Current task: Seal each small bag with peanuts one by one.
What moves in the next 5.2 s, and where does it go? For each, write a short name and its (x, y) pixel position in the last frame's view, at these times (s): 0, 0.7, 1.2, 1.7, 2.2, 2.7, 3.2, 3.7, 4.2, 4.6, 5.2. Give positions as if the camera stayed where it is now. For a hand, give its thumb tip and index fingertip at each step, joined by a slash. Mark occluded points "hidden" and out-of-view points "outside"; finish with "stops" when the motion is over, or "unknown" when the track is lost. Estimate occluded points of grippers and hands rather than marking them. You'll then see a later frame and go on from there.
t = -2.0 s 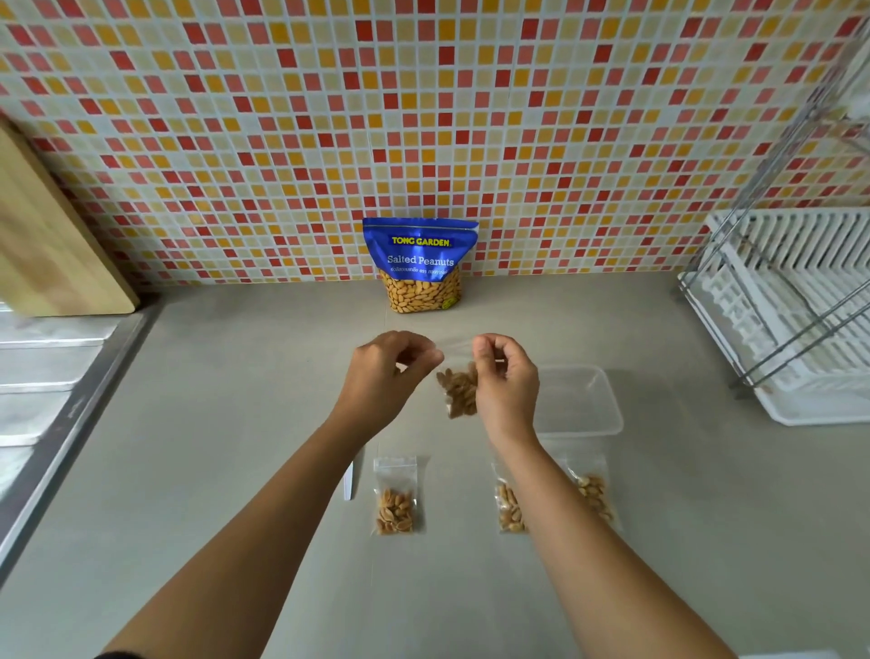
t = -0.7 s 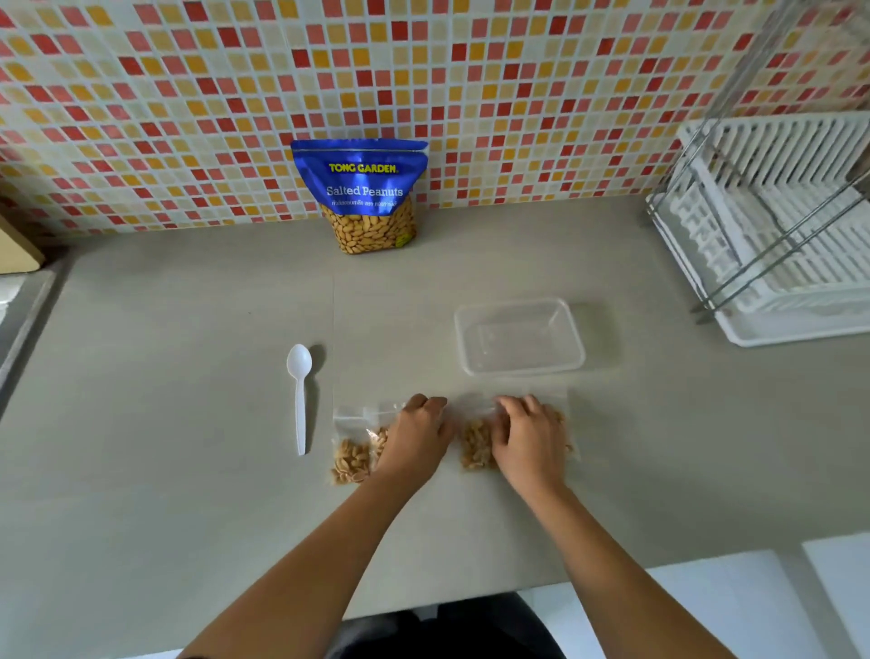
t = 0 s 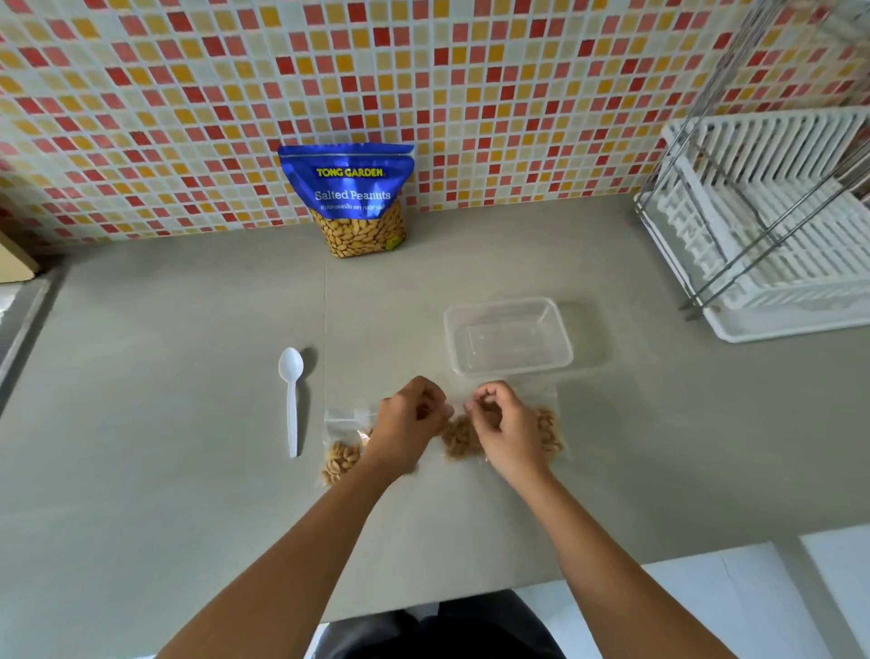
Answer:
small clear bag of peanuts: (461, 429) (373, 380) (387, 367) (408, 414) (414, 436) stops
small clear bag of peanuts: (496, 425) (496, 425) (496, 425) (496, 425) (496, 425) (496, 425) (509, 418) (489, 406) (417, 345) (400, 336) (399, 323)
left hand: (442, 406)/(439, 402) (376, 329)/(377, 334) (353, 329)/(355, 334) (407, 424)/(402, 419) (408, 438)/(396, 438) (466, 412)/(460, 388) (478, 401)/(472, 390) (473, 392)/(465, 398) (410, 310)/(409, 301) (400, 289)/(405, 292) (372, 278)/(368, 280)
right hand: (466, 400)/(468, 397) (397, 328)/(393, 333) (413, 313)/(409, 318) (432, 363)/(430, 370) (435, 398)/(437, 396) (513, 410)/(515, 383) (513, 406)/(509, 395) (489, 383)/(491, 370) (427, 305)/(423, 300) (417, 288)/(413, 290) (420, 272)/(418, 277)

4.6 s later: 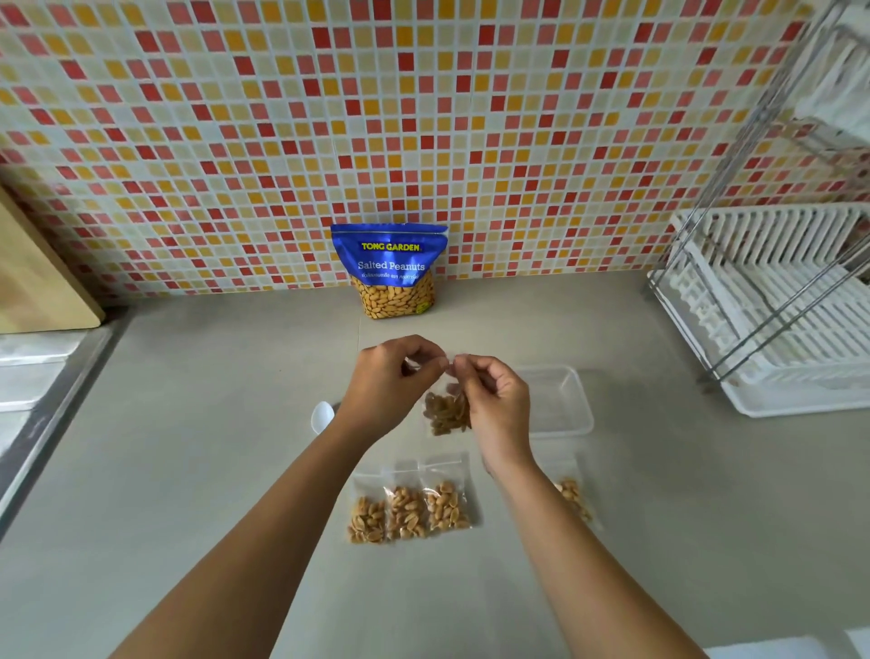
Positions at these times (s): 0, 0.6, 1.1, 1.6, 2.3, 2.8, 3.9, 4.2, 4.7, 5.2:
small clear bag of peanuts: (447, 402) (446, 390) (453, 431) (480, 492) stops
small clear bag of peanuts: (572, 492) (572, 492) (572, 492) (572, 492) (563, 496) (570, 495) (484, 410) (483, 402) (500, 442) (514, 487)
left hand: (441, 357)/(445, 360) (416, 346)/(412, 348) (455, 443)/(446, 429) (463, 495)/(457, 491) (524, 479)/(515, 455) (545, 465)/(543, 468) (472, 364)/(468, 365) (452, 371)/(445, 376) (484, 451)/(478, 438) (493, 484)/(492, 484)
right hand: (456, 357)/(452, 359) (460, 343)/(457, 347) (473, 388)/(468, 396) (494, 453)/(497, 458) (562, 470)/(571, 465) (572, 463)/(574, 464) (501, 371)/(493, 374) (499, 361)/(492, 365) (523, 404)/(518, 408) (533, 459)/(534, 464)

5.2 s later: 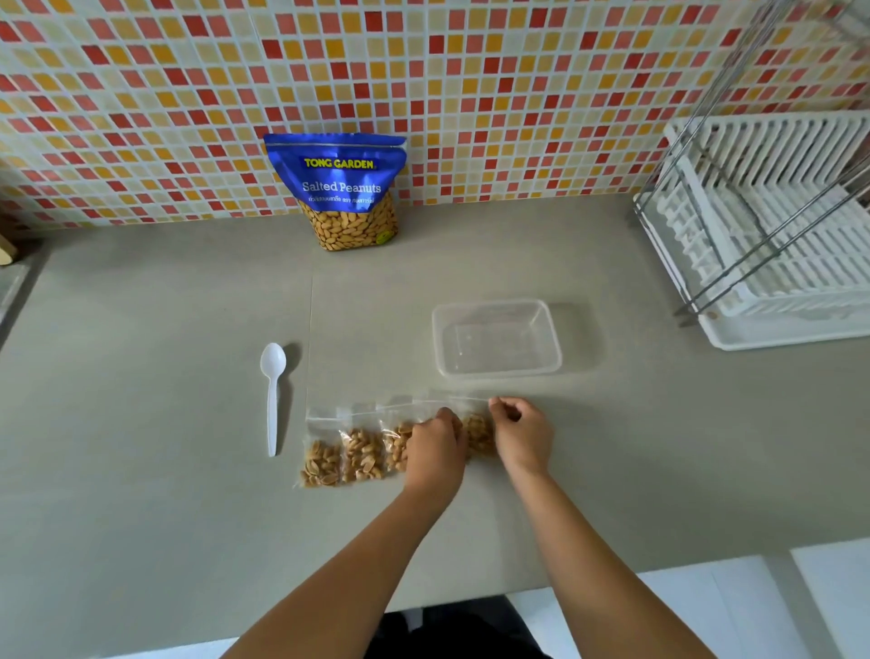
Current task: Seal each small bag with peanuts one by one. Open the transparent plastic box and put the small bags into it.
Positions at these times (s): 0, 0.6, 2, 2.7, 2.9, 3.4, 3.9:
small clear bag of peanuts: (477, 427) (477, 430) (477, 430) (477, 430) (477, 430) (477, 430) (473, 406)
transparent plastic box: (496, 340) (500, 334) (366, 329) (374, 333) (376, 333) (381, 331) (385, 335)
transparent plastic lid: (496, 336) (500, 329) (369, 294) (517, 287) (503, 301) (490, 307) (493, 309)
left hand: (454, 425)/(454, 424) (452, 345)/(427, 334) (309, 302)/(306, 288) (321, 331)/(309, 338) (316, 345)/(313, 348) stops
right hand: (497, 398)/(499, 402) (539, 347)/(569, 330) (432, 301)/(449, 288) (539, 311)/(567, 296) (519, 324)/(546, 317) (497, 340)/(526, 336) (488, 377)/(491, 375)

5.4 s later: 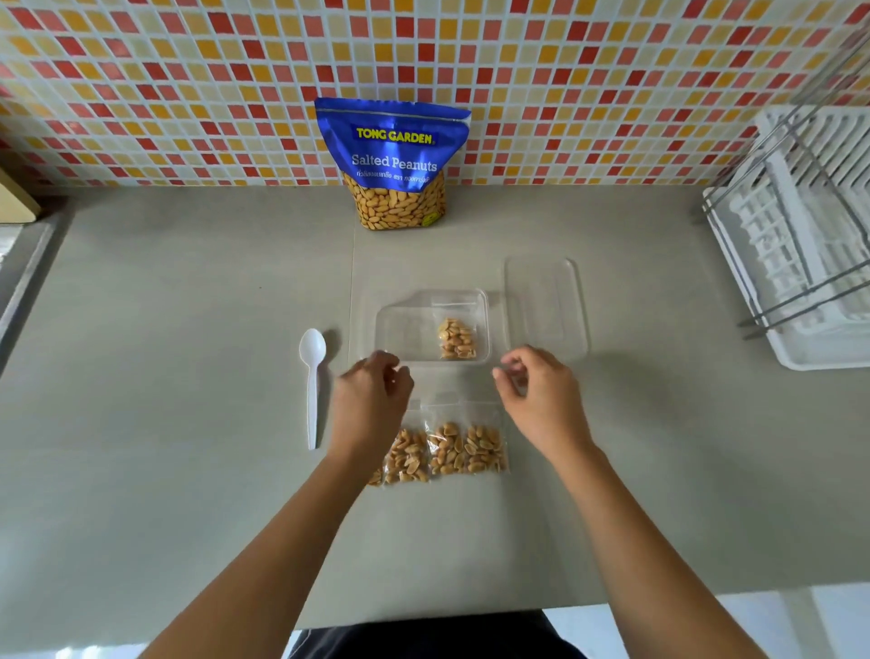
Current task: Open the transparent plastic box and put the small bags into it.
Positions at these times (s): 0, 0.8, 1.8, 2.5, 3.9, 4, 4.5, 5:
small clear bag of peanuts: (374, 470) (374, 470) (374, 470) (366, 453) (407, 339) stops
small clear bag of peanuts: (406, 450) (406, 450) (406, 450) (406, 444) (440, 338) (440, 338) (450, 336) (450, 336)
small clear bag of peanuts: (444, 440) (440, 437) (402, 336) (393, 335) hidden hidden hidden hidden
small clear bag of peanuts: (484, 440) (485, 444) (432, 334) (433, 334) hidden hidden hidden hidden
transparent plastic lid: (545, 307) (545, 307) (545, 307) (545, 307) (545, 307) (545, 307) (546, 309) (574, 260)
left hand: (405, 373)/(394, 365) (437, 421)/(443, 416) (383, 323)/(388, 311) (374, 449)/(374, 423) (392, 350)/(405, 332) (389, 344)/(399, 319) (357, 344)/(357, 310) (371, 325)/(353, 296)
right hand: (495, 378)/(503, 369) (484, 454)/(485, 428) (441, 340)/(438, 310) (403, 469)/(416, 436) (461, 347)/(445, 315) (466, 337)/(451, 304) (536, 346)/(588, 330) (591, 295)/(597, 288)

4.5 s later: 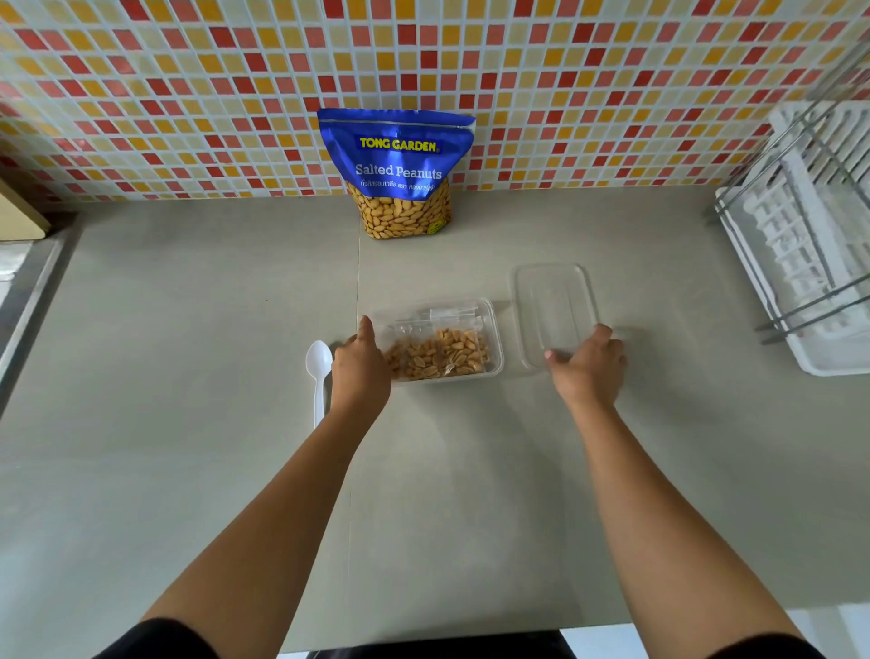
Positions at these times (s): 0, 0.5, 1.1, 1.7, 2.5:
transparent plastic box: (438, 342) (438, 343) (438, 350) (432, 350) (429, 369)
transparent plastic lid: (556, 314) (585, 265) (438, 301) (432, 339) (429, 361)
left hand: (364, 354)/(363, 319) (378, 335)/(359, 306) (373, 302)/(360, 287) (363, 350)/(369, 350) (358, 368)/(357, 351)
right hand: (547, 353)/(600, 335) (603, 300)/(609, 293) (498, 283)/(501, 271) (501, 328)/(495, 309) (492, 351)/(498, 327)

